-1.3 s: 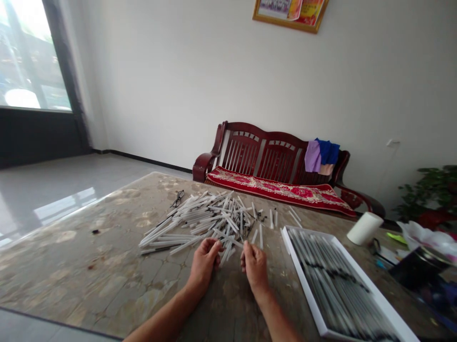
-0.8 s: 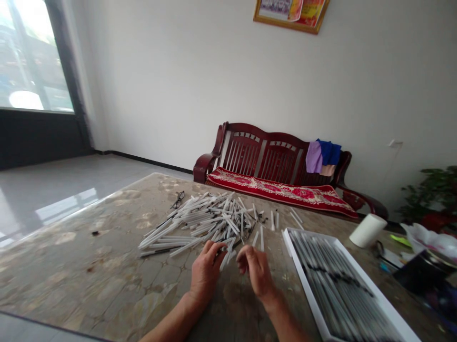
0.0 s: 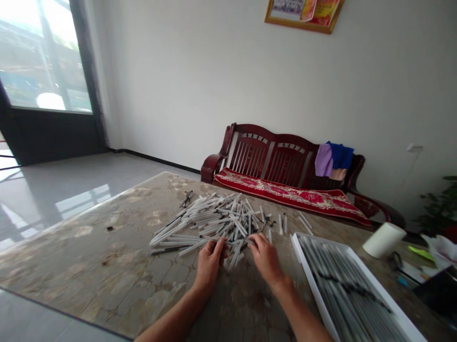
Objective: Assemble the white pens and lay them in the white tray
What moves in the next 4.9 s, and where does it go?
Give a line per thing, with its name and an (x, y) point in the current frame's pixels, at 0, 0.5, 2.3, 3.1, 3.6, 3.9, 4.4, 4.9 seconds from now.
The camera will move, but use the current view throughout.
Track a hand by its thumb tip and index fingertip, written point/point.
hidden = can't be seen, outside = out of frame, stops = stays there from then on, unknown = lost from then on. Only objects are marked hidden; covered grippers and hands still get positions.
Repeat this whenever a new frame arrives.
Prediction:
white pen: (227, 243) (233, 248) hidden (337, 260) hidden hidden hidden hidden
white pen: hidden hidden hidden hidden (234, 261) (232, 255) (225, 246) (220, 245)
translucent pen cap: (249, 241) (242, 249) hidden hidden hidden hidden hidden hidden
left hand: (225, 238)/(227, 246) (230, 244)/(231, 247) (246, 264)/(245, 262) (246, 262)/(245, 263) (237, 254)/(239, 263) (236, 259)/(238, 252) (231, 246)/(231, 252) (228, 242)/(227, 248)
right hand: (251, 242)/(248, 239) (245, 252)/(239, 250) unknown

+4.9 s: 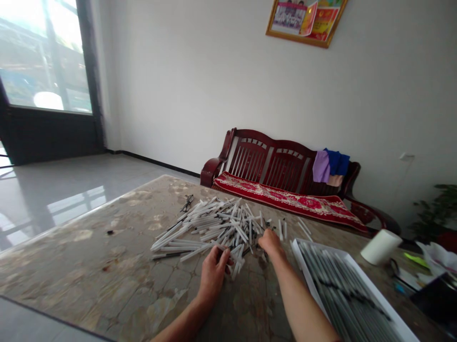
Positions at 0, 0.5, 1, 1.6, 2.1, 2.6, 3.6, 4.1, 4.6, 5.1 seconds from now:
thin pen refill: (261, 249) (263, 247) (255, 247) (251, 248) (249, 247) (247, 246) hidden hidden hidden hidden
left hand: (230, 248)/(229, 254) (222, 244)/(221, 249) (225, 244)/(222, 250) (224, 244)/(221, 249) (226, 244)/(225, 250) (226, 245)/(225, 250) (228, 244)/(225, 247) (233, 248)/(230, 249) stops
right hand: (261, 239)/(260, 237) (260, 245)/(260, 246) (255, 247)/(254, 248) (258, 248)/(256, 248) (254, 248)/(252, 248) (248, 254)/(248, 247) (252, 248)/(254, 248) (249, 253)/(250, 250) stops

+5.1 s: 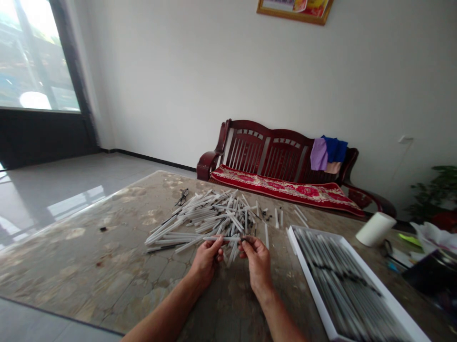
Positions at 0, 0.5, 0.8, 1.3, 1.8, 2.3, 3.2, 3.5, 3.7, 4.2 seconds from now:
left hand: (225, 237)/(223, 238) (226, 239)/(224, 240) (228, 242)/(227, 243) (229, 242)/(227, 244) (229, 243)/(228, 245) (230, 243)/(228, 245) (231, 247)/(230, 247) (224, 239)/(222, 239) stops
right hand: (243, 240)/(243, 238) (245, 244)/(242, 243) (247, 243)/(243, 254) (247, 243)/(242, 256) (245, 244)/(244, 257) (248, 242)/(245, 260) (249, 246)/(242, 255) (243, 253)/(235, 251) (244, 254)/(240, 254) (245, 245)/(240, 244)

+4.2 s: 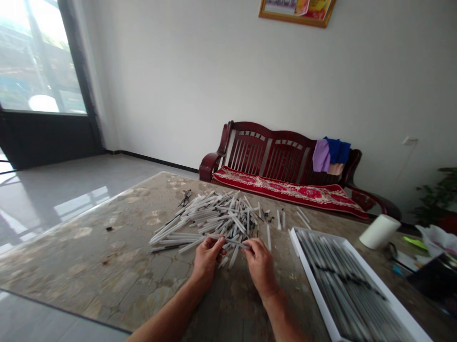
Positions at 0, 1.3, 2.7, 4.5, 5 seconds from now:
white pen: (230, 242) (289, 236) hidden hidden hidden
white pen: hidden hidden (234, 256) (226, 247) (224, 245)
thin pen refill: hidden hidden hidden (265, 232) (261, 243)
left hand: (226, 237)/(224, 239) (245, 263)/(242, 259) (247, 291)/(248, 294) (230, 244)/(225, 246) (228, 242)/(224, 244)
right hand: (247, 246)/(243, 245) (297, 229)/(293, 229) (251, 254)/(240, 254) (262, 240)/(261, 239) (258, 241)/(259, 244)

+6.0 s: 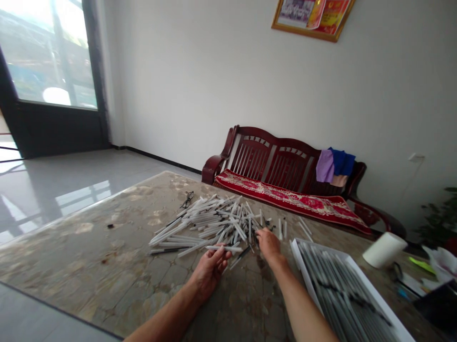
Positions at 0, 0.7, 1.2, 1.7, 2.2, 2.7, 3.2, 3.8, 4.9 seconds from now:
small dark pen tip: (258, 232) (247, 252) (247, 252) hidden hidden hidden hidden hidden hidden
left hand: (224, 249)/(223, 246) (227, 250)/(224, 247) (230, 251)/(226, 247) (233, 252)/(229, 251) (231, 253)/(228, 252) (231, 252)/(228, 252) (233, 254)/(230, 255) (233, 253)/(229, 254) (223, 250)/(223, 248)
right hand: (259, 237)/(254, 235) (248, 254)/(249, 253) (248, 254)/(249, 253) (251, 258)/(246, 259) (249, 259)/(245, 267) (248, 258)/(244, 268) (249, 256)/(247, 271) (249, 256)/(245, 269) (240, 250)/(235, 254)

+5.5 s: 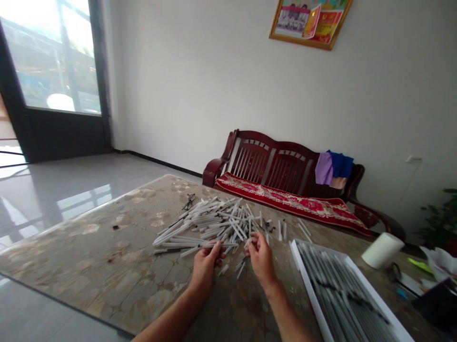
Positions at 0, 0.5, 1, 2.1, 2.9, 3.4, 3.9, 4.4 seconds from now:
white pen: (221, 245) (229, 247) (232, 250) (369, 326) hidden hidden hidden hidden
white pen barrel: hidden hidden hidden hidden (221, 257) (229, 245) (228, 256) (226, 250)
left hand: (223, 241)/(222, 245) (226, 244)/(226, 247) (230, 251)/(230, 249) (225, 251)/(225, 249) (209, 246)/(214, 250) (220, 250)/(224, 257) (225, 248)/(225, 255) (226, 247)/(224, 249)
right hand: (248, 241)/(248, 236) (244, 246)/(244, 245) (243, 249)/(243, 250) (360, 312)/(367, 324) (224, 252)/(225, 242) (235, 243)/(232, 240) (241, 259)/(237, 251) (245, 263)/(243, 268)

